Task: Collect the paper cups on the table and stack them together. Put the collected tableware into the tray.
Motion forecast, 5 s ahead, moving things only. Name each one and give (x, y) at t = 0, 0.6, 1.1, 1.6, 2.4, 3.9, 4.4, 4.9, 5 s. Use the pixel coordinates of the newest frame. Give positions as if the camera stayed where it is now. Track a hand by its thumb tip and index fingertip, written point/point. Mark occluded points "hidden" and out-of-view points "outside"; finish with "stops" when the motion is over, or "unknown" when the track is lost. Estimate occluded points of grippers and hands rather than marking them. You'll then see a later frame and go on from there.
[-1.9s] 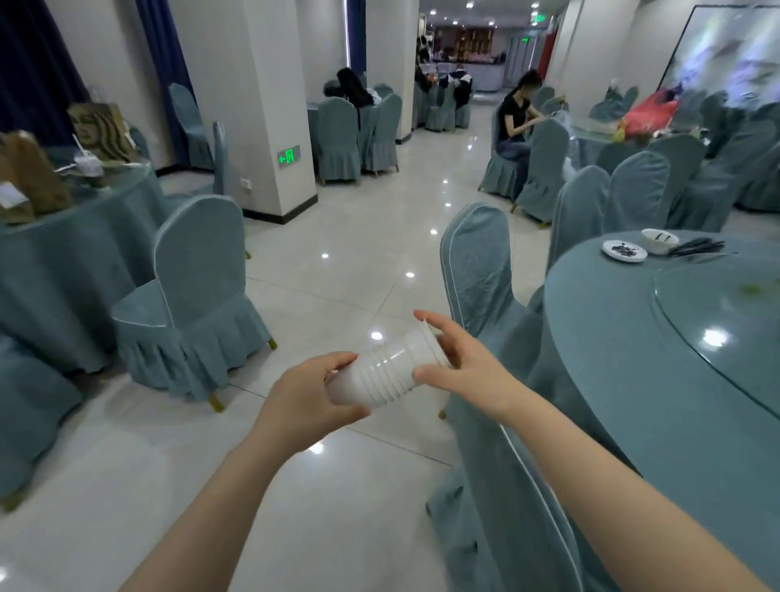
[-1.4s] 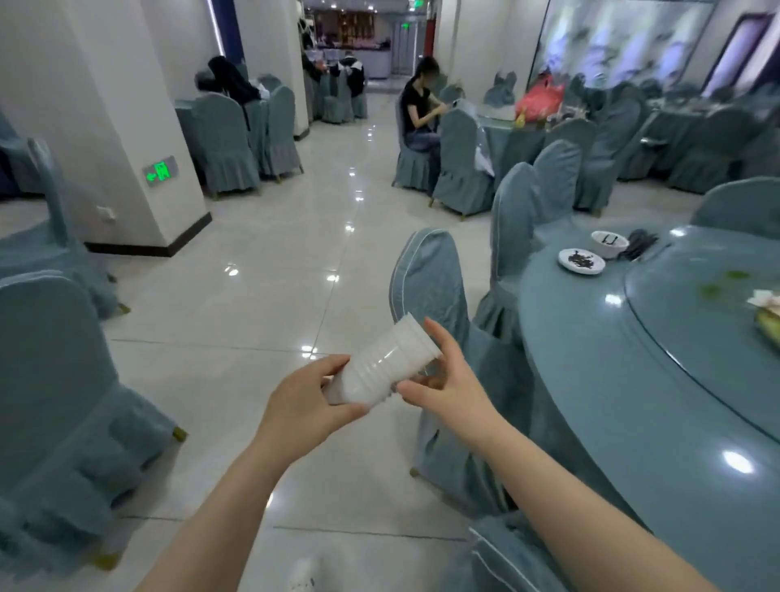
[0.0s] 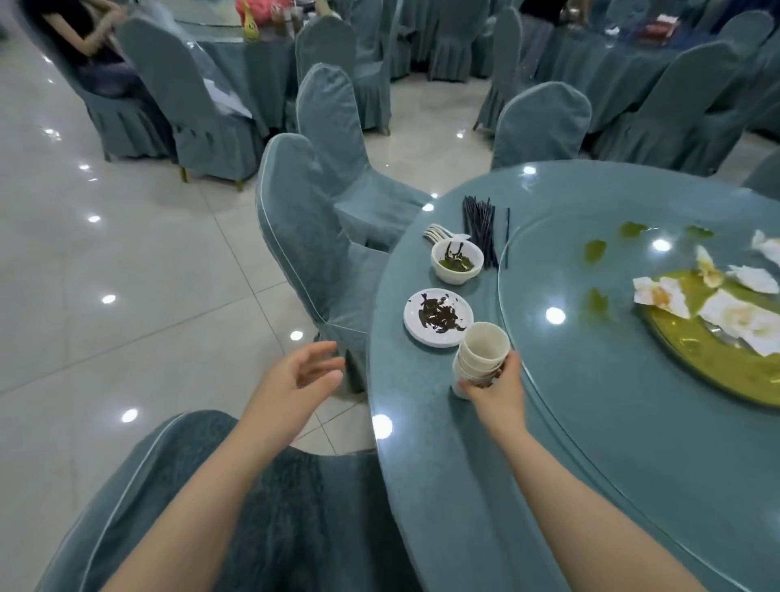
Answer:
left hand: (336, 374)/(339, 345) (310, 433)/(316, 399) outside unknown
right hand: (457, 384)/(490, 347) (465, 449)/(481, 422) unknown

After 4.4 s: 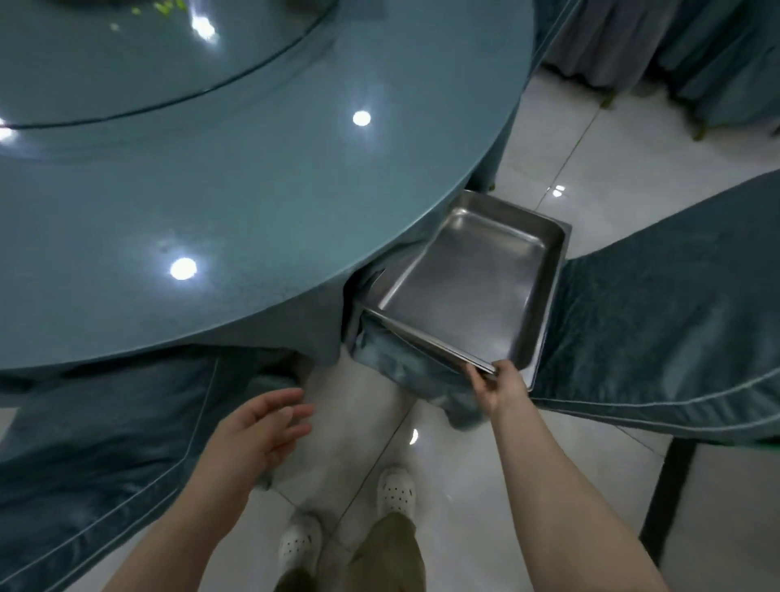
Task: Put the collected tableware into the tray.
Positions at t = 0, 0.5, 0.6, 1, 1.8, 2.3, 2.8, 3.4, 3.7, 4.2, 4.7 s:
stainless steel tray: (473, 287) (499, 360) (514, 396) outside hidden hidden hidden outside outside outside outside
left hand: (288, 411)/(300, 397) (247, 477)/(272, 464) (240, 498)/(265, 487) outside unknown
right hand: (486, 362)/(480, 363) (511, 501)/(519, 500) (526, 559)/(536, 564) outside unknown

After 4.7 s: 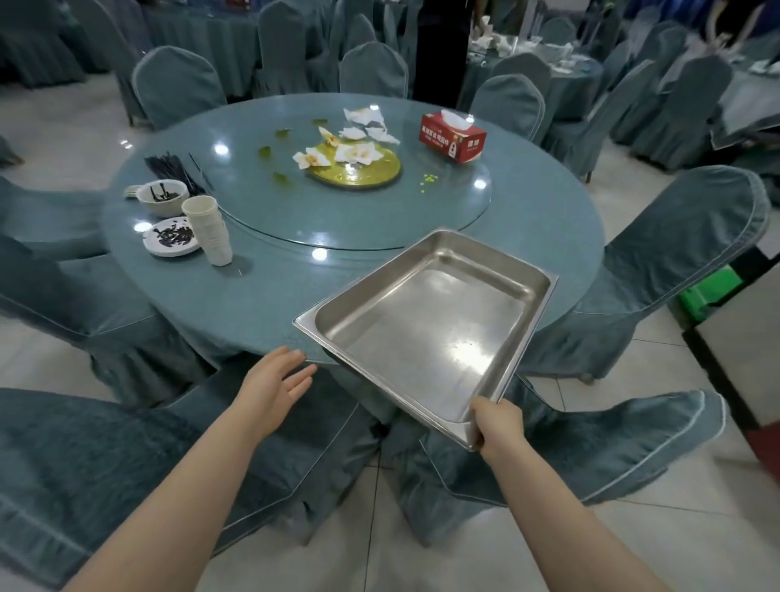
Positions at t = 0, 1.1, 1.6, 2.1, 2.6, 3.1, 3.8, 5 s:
stainless steel tray: (435, 330) (393, 293) (382, 299) (362, 295) (328, 297) stops
small white plate with dark scraps: (172, 237) (172, 237) (172, 237) (172, 237) (172, 237) (172, 237) (172, 237) (178, 192)
left hand: (297, 353)/(291, 348) (192, 354)/(200, 342) (213, 341)/(218, 331) (64, 356)/(78, 338) outside outside outside/(6, 173) (149, 197)/(157, 196)
right hand: (474, 413)/(473, 411) (357, 333)/(361, 325) (327, 342)/(327, 352) (257, 344)/(265, 335) (15, 374)/outside (50, 260)/(38, 248) (141, 250)/(155, 250) (166, 206)/(177, 207)

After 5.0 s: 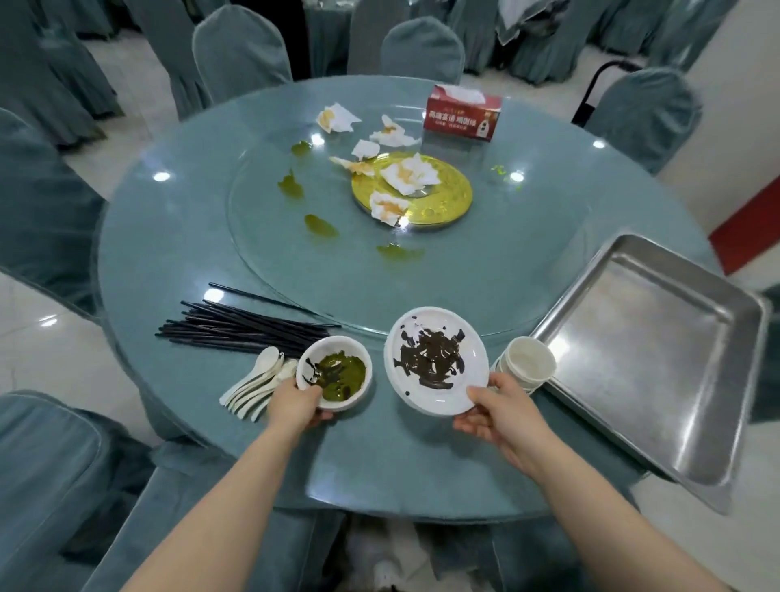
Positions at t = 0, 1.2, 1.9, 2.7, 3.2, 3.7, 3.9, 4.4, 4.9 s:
stack of white paper cups: (524, 366) (524, 366) (524, 366) (524, 366) (524, 366) (517, 370) (519, 361) (618, 339) (565, 340)
small white plate with dark scraps: (435, 360) (627, 310) (630, 278) stops
white bowl with green sauce: (335, 372) (491, 244) (552, 267) (599, 312) (606, 308) stops
left hand: (315, 394)/(321, 384) (487, 246)/(488, 249) (554, 256)/(549, 257) (610, 293)/(604, 305) (548, 264)/(557, 257) (431, 328)/(439, 318) (417, 339)/(425, 328) (426, 322)/(435, 314) (425, 317)/(433, 309)
right hand: (464, 392)/(466, 382) (643, 333)/(649, 334) (634, 334)/(665, 320) (627, 358)/(659, 326) (617, 345)/(629, 323) (516, 397)/(515, 349) (500, 385)/(513, 349) (604, 332)/(636, 339) (568, 336)/(571, 347)

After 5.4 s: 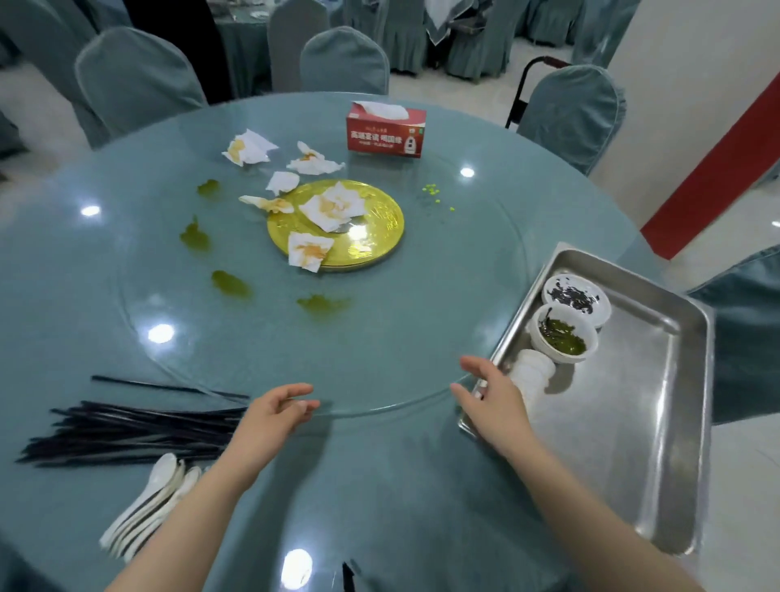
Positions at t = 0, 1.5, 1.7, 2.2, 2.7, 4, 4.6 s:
bunch of white spoons: (149, 505) (184, 489) (154, 488) outside outside (36, 561) (118, 432)
bundle of black chopsticks: (134, 433) (134, 433) (134, 433) (131, 432) (140, 456) (186, 463) (221, 397)
left hand: (303, 405)/(313, 390) (169, 507)/(182, 486) (136, 523)/(146, 483) outside outside outside/(31, 555) (93, 478)/(109, 434)
right hand: (452, 386)/(459, 360) (284, 422)/(278, 406) (245, 428)/(237, 413) (146, 469)/(157, 386) (168, 477)/(169, 438) (192, 476)/(196, 453) (246, 410)/(239, 400)

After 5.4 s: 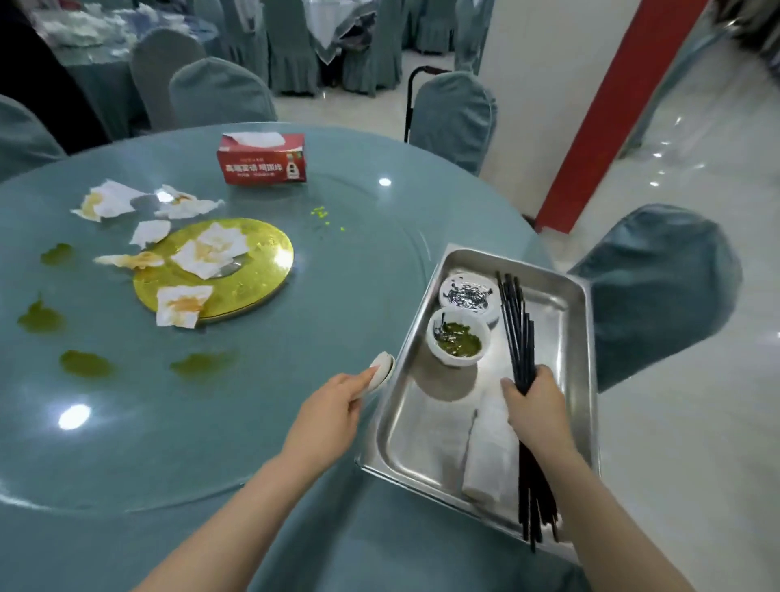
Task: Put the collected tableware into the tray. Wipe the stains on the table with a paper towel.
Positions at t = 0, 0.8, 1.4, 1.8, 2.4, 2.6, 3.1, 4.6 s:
bunch of white spoons: (379, 372) (433, 414) (412, 418) (412, 418) (412, 418) hidden hidden hidden
bundle of black chopsticks: (526, 403) (514, 421) (510, 397) (510, 397) (510, 397) (510, 397) hidden hidden
square stained tissue: (183, 305) (183, 305) (183, 305) (183, 305) (183, 305) (183, 305) (204, 285) hidden
large stained tissue: (210, 250) (210, 250) (210, 250) (210, 250) (210, 250) (210, 250) (210, 250) (101, 273)
twisted stained tissue: (130, 260) (130, 260) (130, 260) (130, 260) (130, 260) (130, 260) (133, 296) hidden
crumpled stained tissue: (186, 204) (186, 204) (186, 204) (186, 204) (186, 204) (186, 204) (186, 204) (105, 318)
wide tissue with orange stain: (107, 200) (107, 200) (107, 200) (107, 200) (107, 200) (107, 200) (107, 200) (21, 434)
left hand: (354, 394)/(378, 359) (423, 431)/(434, 404) (333, 431)/(342, 401) (168, 463)/(175, 430) (135, 437)/(140, 410) (123, 400)/(128, 376) (114, 308)/(121, 287) (24, 391)/(15, 372)
right hand: (505, 377)/(516, 376) (511, 405)/(520, 408) (446, 390)/(442, 375) (273, 411)/(286, 380) (287, 383)/(315, 356) (268, 331)/(284, 312) (223, 287)/(206, 281) (91, 316)/(84, 295)

